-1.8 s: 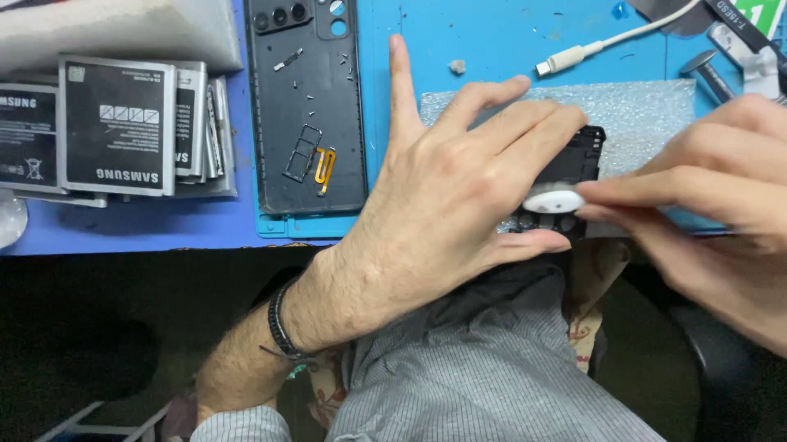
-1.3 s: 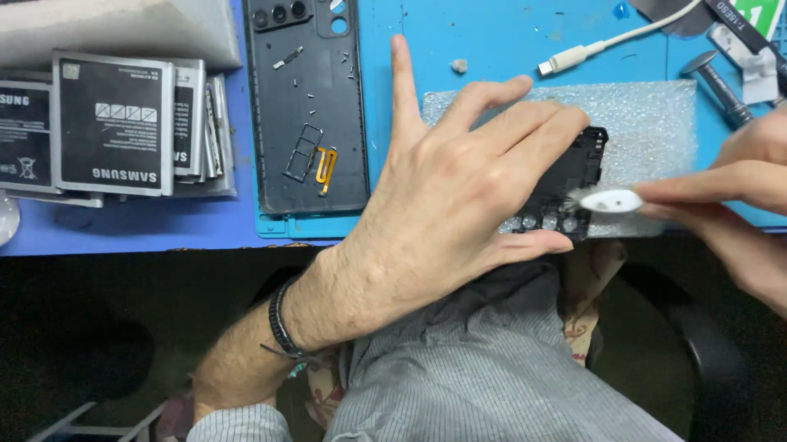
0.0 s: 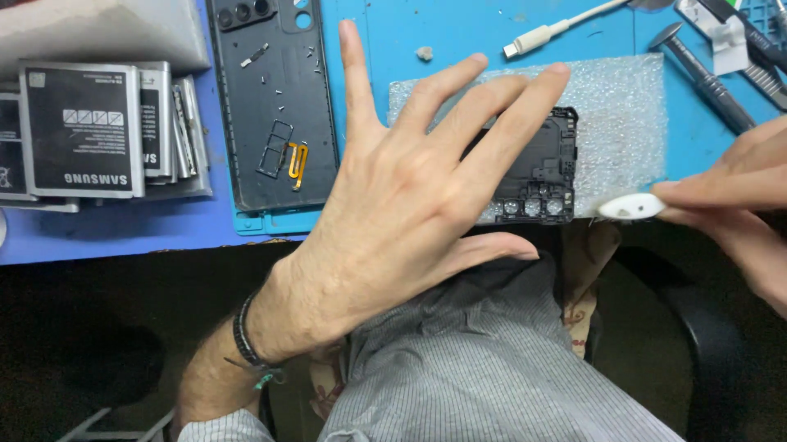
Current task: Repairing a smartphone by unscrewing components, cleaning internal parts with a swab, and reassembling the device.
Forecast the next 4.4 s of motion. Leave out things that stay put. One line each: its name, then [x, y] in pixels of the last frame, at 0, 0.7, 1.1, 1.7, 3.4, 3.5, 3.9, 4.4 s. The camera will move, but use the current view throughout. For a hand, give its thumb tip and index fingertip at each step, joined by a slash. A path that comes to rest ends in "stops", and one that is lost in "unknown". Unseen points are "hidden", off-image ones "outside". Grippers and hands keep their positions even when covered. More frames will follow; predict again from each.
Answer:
white toothbrush-style cleaning brush: [635, 206] [582, 221] [546, 218] [562, 203] [701, 177] [652, 155] [582, 141] [673, 81]
left hand: [540, 261]/[549, 72] [511, 232]/[524, 79] [525, 235]/[521, 81] [509, 240]/[521, 85] [509, 250]/[527, 62] [511, 252]/[529, 50] [516, 255]/[524, 56] [517, 247]/[537, 72]
right hand: [652, 191]/[643, 194] [600, 222]/[580, 203] [581, 217]/[563, 199] [590, 198]/[574, 185] [729, 201]/[727, 166] [713, 174]/[702, 122] [616, 128]/[601, 122] [684, 101]/[670, 73]

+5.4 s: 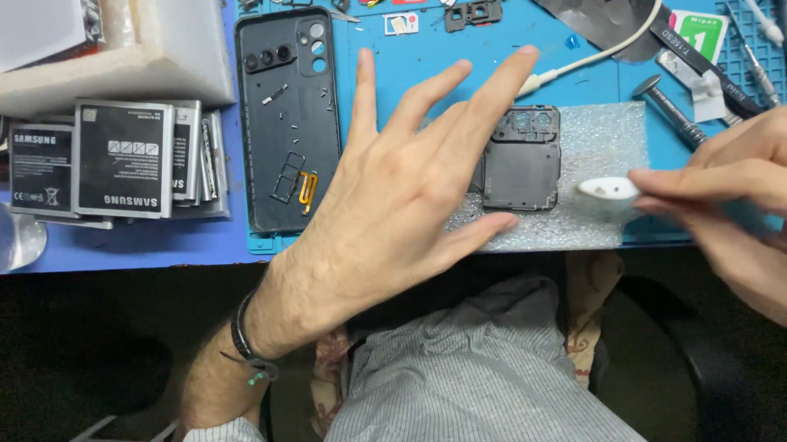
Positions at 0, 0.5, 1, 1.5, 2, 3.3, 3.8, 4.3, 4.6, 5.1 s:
white toothbrush-style cleaning brush: [610, 188] [496, 203] [577, 201] [555, 189] [507, 167] [553, 139] [571, 131] [513, 137] stops
black plastic motherboard cover with flap: [520, 161] [517, 162] [510, 168] [517, 166] [513, 175] [525, 165] stops
left hand: [508, 231]/[517, 66] [491, 222]/[504, 60] [487, 225]/[494, 66] [487, 223]/[495, 74] [492, 222]/[494, 74] [496, 224]/[498, 64] [494, 230]/[501, 59] [496, 229]/[504, 64] [496, 228]/[507, 66] [494, 225]/[508, 72]
right hand: [653, 203]/[628, 172] [557, 190]/[530, 190] [606, 204]/[581, 186] [597, 181]/[586, 171] [575, 149]/[539, 152] [592, 134]/[565, 122] [606, 127]/[587, 121] [578, 113]/[554, 119] [577, 118]/[558, 120] [557, 123]/[552, 116]

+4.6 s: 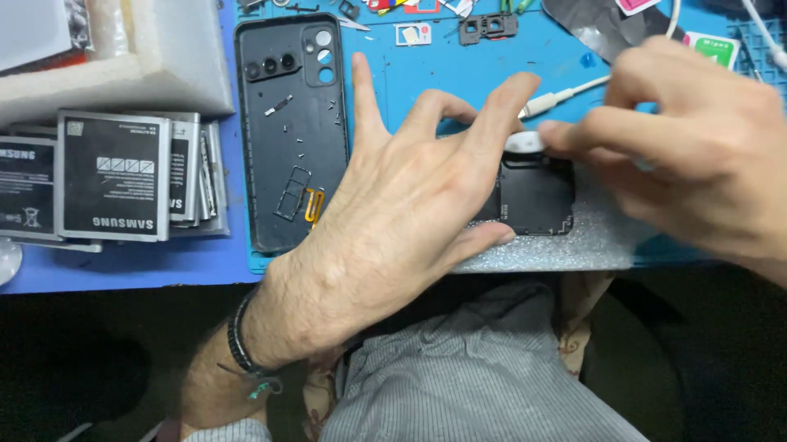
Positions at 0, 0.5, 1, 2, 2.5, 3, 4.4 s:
white toothbrush-style cleaning brush: [525, 142] [521, 143] [584, 137] [645, 160] [593, 240] [617, 200] [647, 174]
black plastic motherboard cover with flap: [536, 185] [537, 182] [539, 181] [551, 183] [571, 193] [566, 198] [546, 185]
left hand: [504, 239]/[528, 77] [503, 237]/[529, 84] [507, 240]/[527, 88] [557, 246]/[559, 130] [561, 210]/[594, 155] [555, 213]/[587, 163] [588, 210]/[572, 171]
right hand: [587, 127]/[569, 129] [567, 131]/[563, 125] [600, 138]/[595, 135] [669, 165]/[679, 137] [627, 211]/[614, 216] [650, 169]/[646, 176] [672, 194]/[681, 168]

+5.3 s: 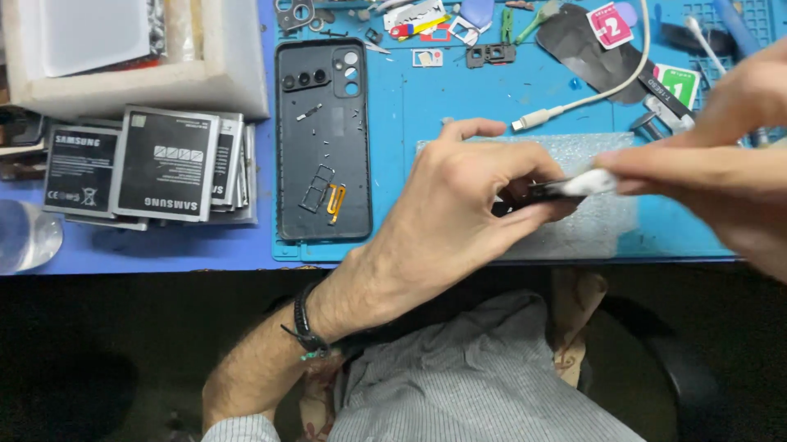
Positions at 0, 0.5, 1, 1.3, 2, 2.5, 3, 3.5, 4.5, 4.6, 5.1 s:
white toothbrush-style cleaning brush: [590, 183] [681, 167] [633, 145] [583, 186] [703, 77] [594, 157] [624, 129] [631, 123] [589, 142] [525, 191] [707, 99]
black plastic motherboard cover with flap: [531, 194] [539, 146] [531, 157] [526, 158] [553, 174] [537, 184] [534, 184] [537, 187] [518, 186] [525, 172] [526, 188]
left hand: [578, 204]/[560, 190] [552, 146]/[514, 126] [543, 137]/[515, 118] [539, 139]/[507, 119] [572, 173]/[515, 140] [560, 169]/[588, 138] [562, 171]/[574, 136] [563, 177]/[574, 143] [539, 168]/[555, 147] [539, 171]/[558, 151] [549, 195]/[552, 160]
right hand: [638, 185]/[604, 148] [672, 148]/[645, 152] [656, 127]/[651, 131] [641, 138]/[626, 165] [738, 85]/[717, 68] [653, 123]/[652, 115] [635, 117]/[633, 118] [637, 123]/[629, 124] [598, 127]/[594, 127] [597, 136]/[598, 129] [737, 100]/[735, 77]

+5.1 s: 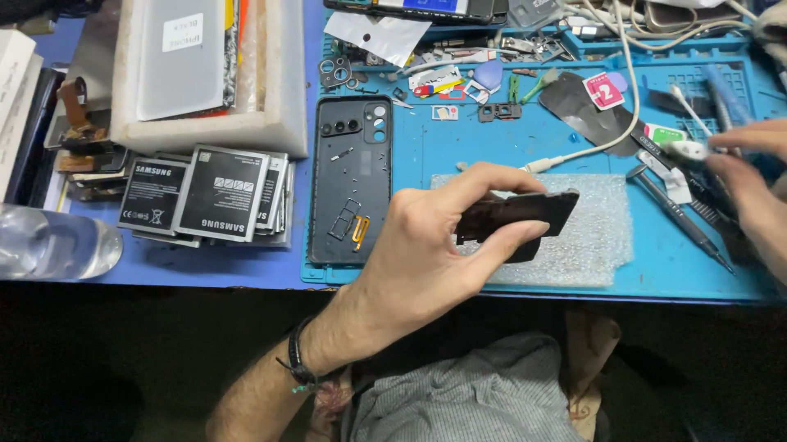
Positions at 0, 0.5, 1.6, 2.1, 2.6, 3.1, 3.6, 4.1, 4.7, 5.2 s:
black plastic motherboard cover with flap: [516, 219] [522, 215] [386, 261] [372, 253] [398, 240] [415, 211] [454, 207] [461, 191] [470, 213] [477, 214]
opened smartphone body with exposed battery: [418, 7] [418, 7] outside outside outside [534, 229] stops
left hand: [536, 224]/[537, 195] [514, 236]/[520, 159] [421, 352]/[392, 185] [404, 338]/[380, 177] [433, 325]/[398, 169] [457, 280]/[411, 147] [486, 290]/[471, 157] [502, 264]/[467, 125] [512, 297]/[477, 153] [498, 281]/[484, 168]
right hand: [718, 151]/[715, 131] [560, 200]/[564, 195] [432, 15]/outside [437, 23]/outside [528, 49]/outside [581, 283]/[539, 171] [570, 275]/[533, 168] [557, 207]/[548, 126] [534, 216]/[527, 165] [525, 227]/[526, 177]

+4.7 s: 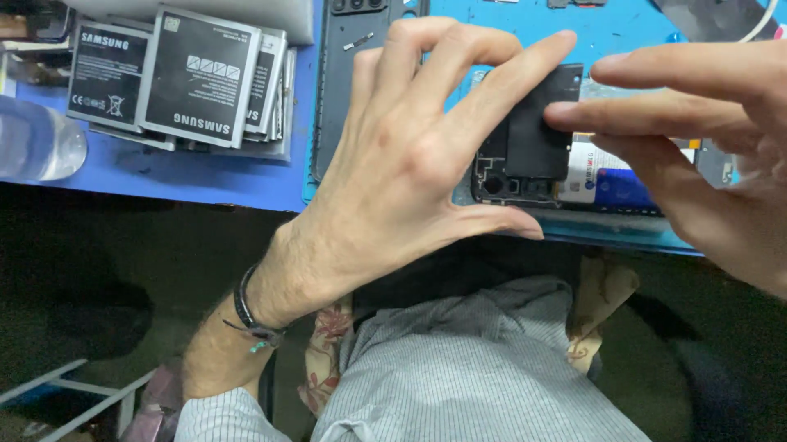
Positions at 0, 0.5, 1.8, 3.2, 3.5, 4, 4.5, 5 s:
black plastic motherboard cover with flap: [523, 133] [528, 136] [525, 150] [537, 163] [572, 166] [540, 175] [531, 166] [533, 184]
left hand: [562, 246]/[555, 39] [537, 224]/[560, 64] [523, 211]/[534, 95] [543, 213]/[524, 104] [546, 146]/[529, 114] [537, 210]/[518, 117] [550, 216]/[526, 100] [553, 214]/[520, 103]
right hand: [606, 144]/[618, 66] [587, 158]/[608, 87] [631, 195]/[628, 160] [606, 244]/[549, 206] [610, 243]/[547, 210] [605, 249]/[546, 200] [605, 239]/[542, 183] [593, 236]/[548, 163]

